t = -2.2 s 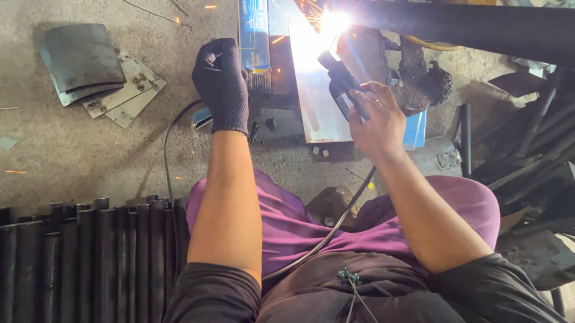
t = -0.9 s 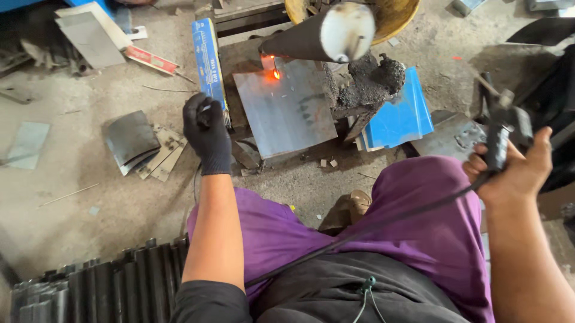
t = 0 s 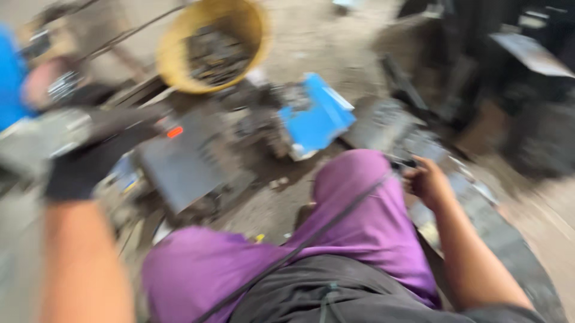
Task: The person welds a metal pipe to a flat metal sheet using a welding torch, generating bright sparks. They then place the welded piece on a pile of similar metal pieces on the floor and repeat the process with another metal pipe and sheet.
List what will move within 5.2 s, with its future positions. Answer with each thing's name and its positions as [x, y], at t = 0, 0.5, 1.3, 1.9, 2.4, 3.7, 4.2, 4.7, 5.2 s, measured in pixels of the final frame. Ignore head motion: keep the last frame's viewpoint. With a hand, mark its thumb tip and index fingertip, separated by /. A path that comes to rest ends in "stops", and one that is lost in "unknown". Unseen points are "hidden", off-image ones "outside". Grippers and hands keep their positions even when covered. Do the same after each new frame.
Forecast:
welding torch (electrode holder with cable): [403, 164] [385, 162] stops
metal pipe with welded-on sheet: [148, 130] [173, 152] hidden hidden hidden hidden hidden hidden hidden
grey metal sheet with tab: hidden [495, 283] [495, 283] [495, 283] [495, 283] [486, 275] [491, 269] [555, 260] [407, 126]
left hand: [166, 124]/[147, 90] [208, 85]/[188, 34] [308, 116]/[304, 97] [210, 151]/[210, 148] [242, 134]/[240, 130] [259, 108]/[257, 106] [250, 109]/[247, 108] [238, 113]/[237, 111] [296, 172]/[305, 159]
right hand: [419, 157]/[410, 174] [421, 188]/[414, 202] [433, 199]/[429, 204] [415, 202]/[413, 204] [414, 219]/[413, 223] [462, 287]/[454, 293] [476, 292]/[468, 291] [539, 267]/[546, 269] [429, 159]/[435, 151]

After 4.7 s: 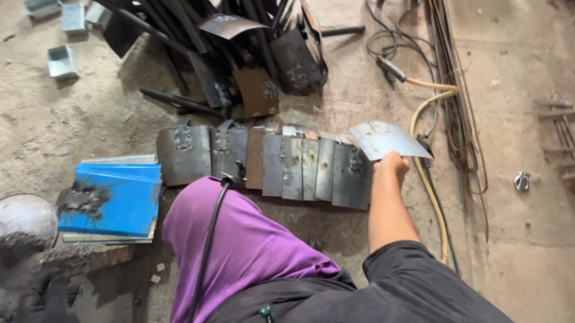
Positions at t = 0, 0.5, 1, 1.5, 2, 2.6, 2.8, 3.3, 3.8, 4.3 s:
grey metal sheet with tab: [390, 141] [195, 146] outside outside outside outside outside outside outside outside
left hand: [42, 287]/[41, 283] [150, 288]/[149, 266] outside outside outside outside outside outside outside outside
right hand: [391, 149]/[396, 145] [239, 170]/[236, 159] outside outside outside [67, 246]/[64, 250] [82, 231]/[81, 234] [85, 223]/[84, 226] stops

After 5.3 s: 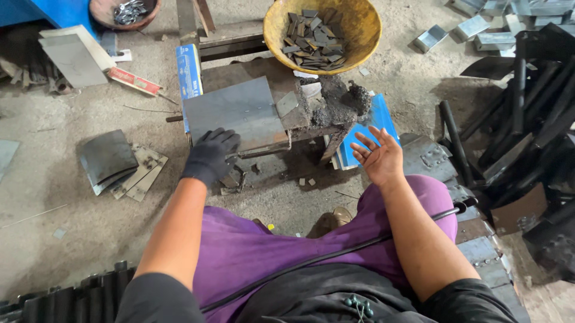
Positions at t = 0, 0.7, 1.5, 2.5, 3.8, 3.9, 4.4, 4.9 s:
grey metal sheet with tab: [235, 115] [231, 139] stops
dark metal pipe: hidden hidden hidden [234, 285] [165, 221] [95, 203] outside [45, 182]
left hand: [233, 156]/[237, 138] [153, 270]/[144, 269] outside [229, 266]/[221, 264] [177, 219]/[167, 219] [122, 203]/[110, 203] outside [93, 165]/[81, 160]
right hand: [385, 130]/[369, 127] [367, 136]/[354, 135] [132, 239]/[119, 240] [171, 210]/[160, 212] [193, 206]/[179, 201] [195, 205]/[179, 200] [308, 169]/[294, 160] [464, 216]/[459, 209]

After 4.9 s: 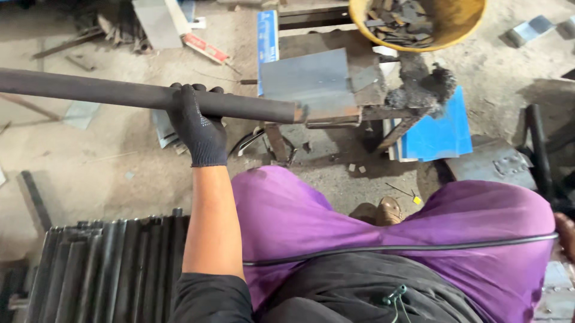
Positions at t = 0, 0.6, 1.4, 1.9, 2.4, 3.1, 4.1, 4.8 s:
welding torch (electrode holder with cable): hidden outside [410, 107] [434, 67] [414, 77] [412, 80] [408, 84] [400, 84]
dark metal pipe: [148, 96] [208, 55] [228, 47] [237, 42] [280, 48] [300, 58] [312, 61] [318, 63]
left hand: [188, 87]/[175, 83] [261, 59]/[232, 50] [283, 62]/[241, 50] [287, 52]/[246, 45] [305, 50]/[259, 38] [305, 51]/[263, 41] [307, 50]/[279, 42] [307, 49]/[279, 41]
right hand: [544, 207]/[537, 200] outside [409, 124]/[422, 101] [423, 92]/[446, 59] [407, 108]/[426, 73] [404, 108]/[423, 76] [402, 112]/[420, 80] [397, 116]/[411, 82]

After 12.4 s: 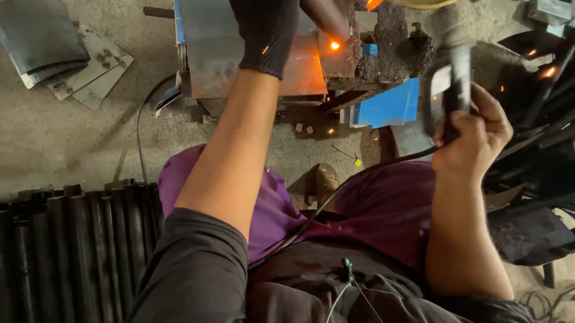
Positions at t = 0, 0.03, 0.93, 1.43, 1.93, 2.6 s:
welding torch (electrode holder with cable): [454, 90] [462, 87] [373, 93] [354, 86] [345, 84] [341, 87]
grey metal sheet with tab: [229, 54] [229, 54] outside [350, 12] [344, 9] [345, 8]
dark metal pipe: [316, 11] [316, 10] outside outside outside outside
right hand: [456, 117]/[462, 88] [463, 114]/[462, 84] [354, 129]/[387, 89] [331, 121]/[368, 77] [327, 117]/[364, 75] [320, 121]/[356, 82]

